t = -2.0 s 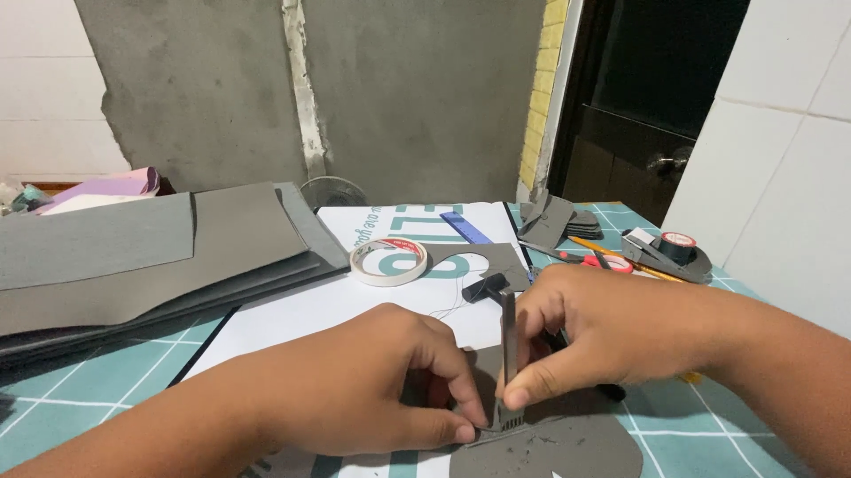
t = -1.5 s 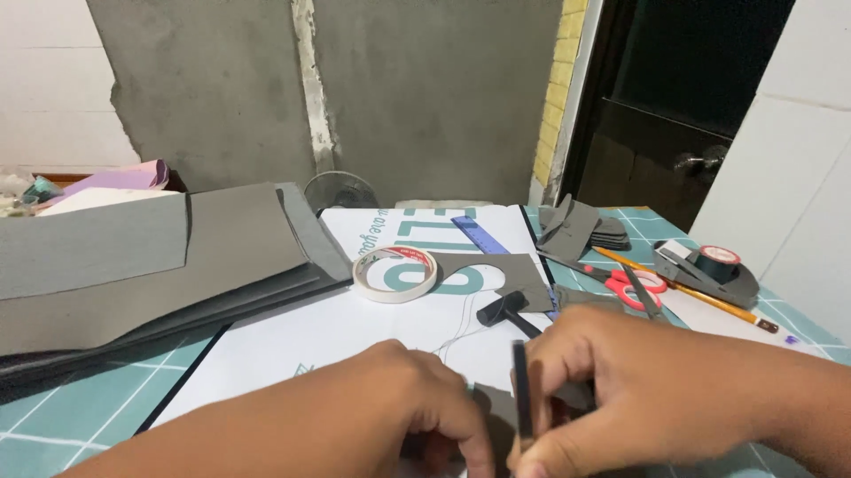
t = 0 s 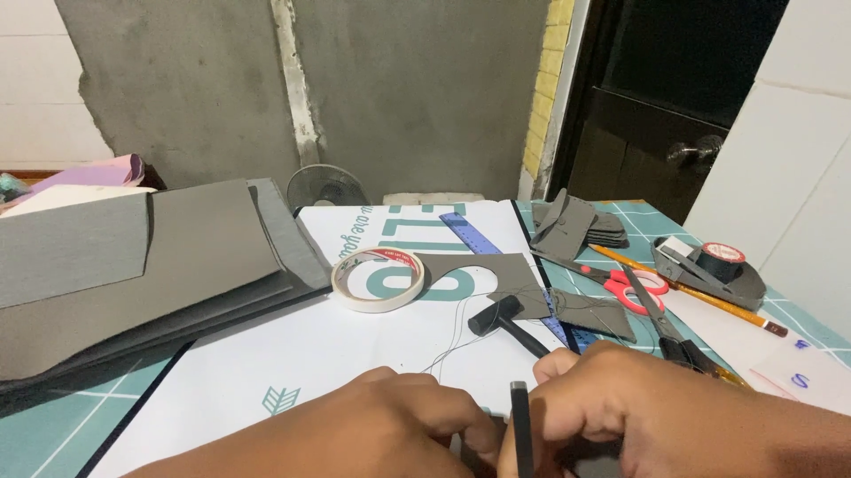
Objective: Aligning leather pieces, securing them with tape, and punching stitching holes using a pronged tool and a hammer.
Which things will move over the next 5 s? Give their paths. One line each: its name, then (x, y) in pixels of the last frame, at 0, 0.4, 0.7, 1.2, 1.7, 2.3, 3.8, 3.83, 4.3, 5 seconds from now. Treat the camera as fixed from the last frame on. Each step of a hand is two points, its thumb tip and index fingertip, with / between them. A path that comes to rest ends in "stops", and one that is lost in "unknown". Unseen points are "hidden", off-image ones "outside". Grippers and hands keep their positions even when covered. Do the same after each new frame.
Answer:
metal pronged stitching chisel: (523, 445) (531, 448) (540, 450) (552, 436) (542, 438) (540, 438) (543, 454) (545, 458) (531, 452) (523, 418)
left hand: outside outside outside outside outside outside outside outside (526, 477)/(513, 414) (534, 444)/(513, 427)

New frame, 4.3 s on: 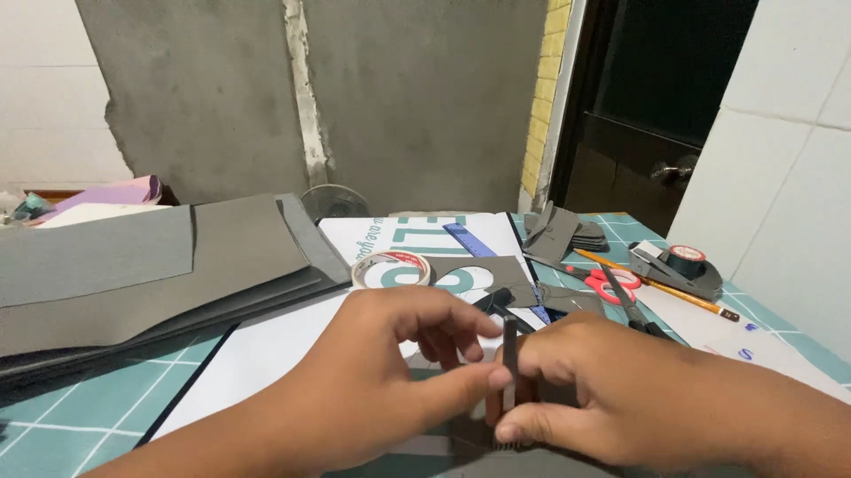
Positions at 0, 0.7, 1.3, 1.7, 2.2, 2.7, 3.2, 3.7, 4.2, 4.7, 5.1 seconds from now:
metal pronged stitching chisel: (509, 382) (502, 355) (514, 360) (511, 366) (510, 368) (493, 410) (496, 377) (496, 375) (504, 371) (508, 368) (508, 362)
left hand: (499, 374)/(493, 344) (508, 363)/(494, 356) (486, 416)/(457, 429) (475, 462)/(461, 448) (475, 465)/(464, 452) (472, 428)/(460, 448) (476, 390)/(470, 404) (477, 393)/(471, 405) (471, 395)/(464, 408) (469, 415)/(463, 427) (468, 413)/(465, 426)
right hand: (494, 431)/(501, 434) (496, 411)/(506, 419) (500, 416)/(494, 420) (495, 425)/(495, 431) (493, 427)/(501, 442) (486, 461)/(489, 464) (490, 425)/(491, 435) (489, 425)/(490, 434) (491, 422)/(487, 430) (493, 423)/(498, 439) (493, 421)/(495, 428)

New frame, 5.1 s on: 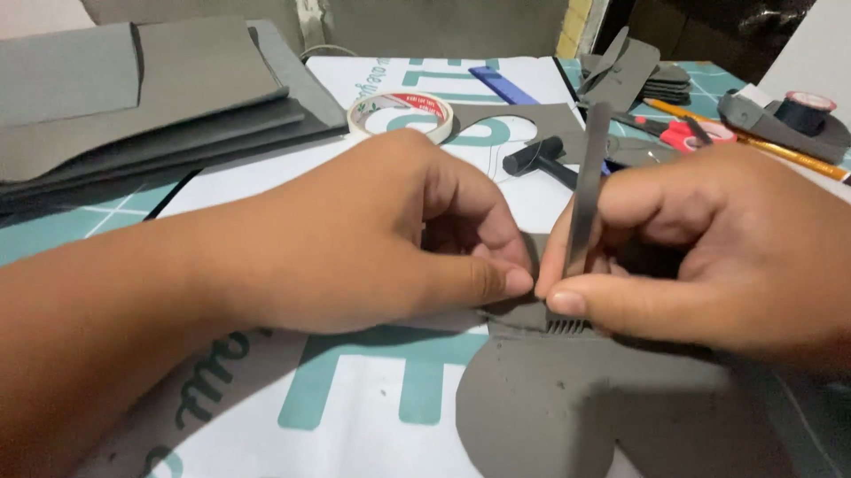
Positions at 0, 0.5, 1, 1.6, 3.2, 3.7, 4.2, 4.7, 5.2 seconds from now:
metal pronged stitching chisel: (581, 220) (584, 226) (580, 227) (574, 228) (642, 190) (646, 166) (611, 152) (522, 127) (529, 119)
small black hammer: (572, 181) (572, 181) (572, 181) (572, 181) (572, 181) (572, 181) (572, 181) (620, 187) (790, 114)
left hand: (519, 285)/(513, 302) (519, 315)/(516, 322) (517, 319)/(512, 322) (505, 243)/(527, 278) (660, 217)/(627, 195) (664, 196)/(623, 182) (625, 177)/(599, 160) (536, 135)/(492, 129) (546, 135)/(500, 128)

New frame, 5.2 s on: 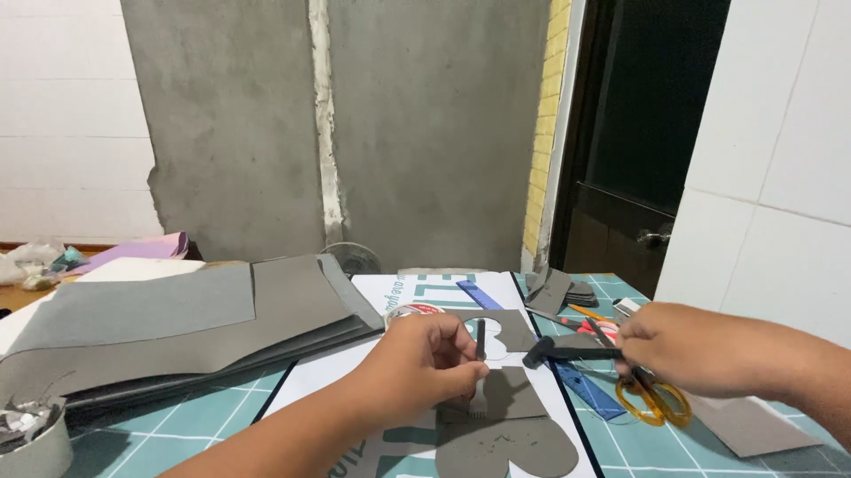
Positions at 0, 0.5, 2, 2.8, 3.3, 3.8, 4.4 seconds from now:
small black hammer: (594, 353) (579, 286) (608, 203) (587, 227) (566, 302) (557, 320) (562, 268)
left hand: (487, 372)/(469, 371) (487, 378)/(467, 375) (485, 378)/(464, 380) (485, 378)/(465, 381) (480, 375)/(466, 380) (479, 383)/(463, 391) (480, 385)/(465, 390)
right hand: (626, 342)/(630, 384) (626, 318)/(603, 339) (656, 287)/(623, 339) (665, 296)/(629, 339) (660, 327)/(650, 359) (659, 334)/(642, 365) (663, 295)/(651, 331)

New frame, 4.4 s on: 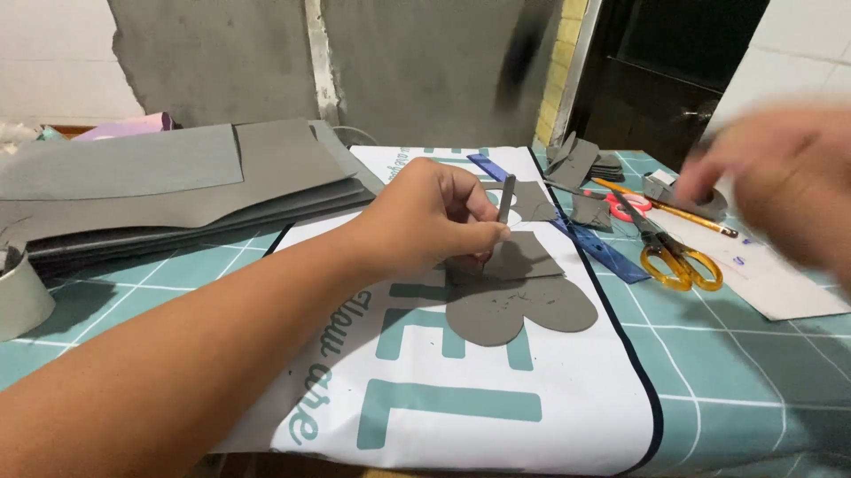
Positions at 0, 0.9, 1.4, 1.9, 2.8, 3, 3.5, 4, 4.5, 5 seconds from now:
small black hammer: (614, 104) (801, 2) outside (635, 80) outside (657, 55) (626, 113) (595, 175) (692, 53) outside
right hand: (728, 145)/(701, 189) (741, 162)/(708, 178) (788, 74)/(742, 141) (741, 138)/(721, 178) (739, 130)/(740, 147) (769, 94)/(730, 166) (709, 160)/(722, 208) (714, 164)/(678, 231) (739, 145)/(716, 197) (803, 94)/(764, 137)

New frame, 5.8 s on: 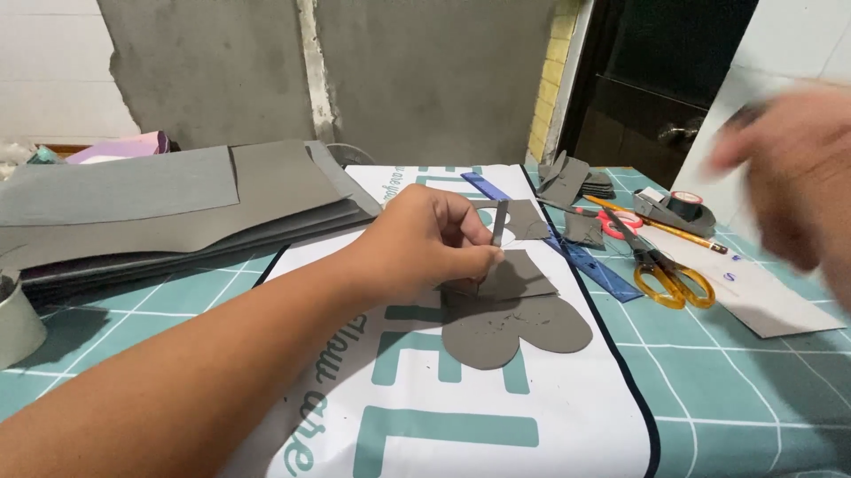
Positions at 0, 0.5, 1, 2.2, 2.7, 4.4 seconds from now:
small black hammer: (672, 73) (599, 181) (636, 92) (596, 193) (635, 105) (745, 53)
right hand: (769, 142)/(714, 181) (696, 188)/(673, 244) (709, 192)/(683, 241) (704, 199)/(689, 249) (695, 193)/(699, 255) (698, 231)/(678, 244)

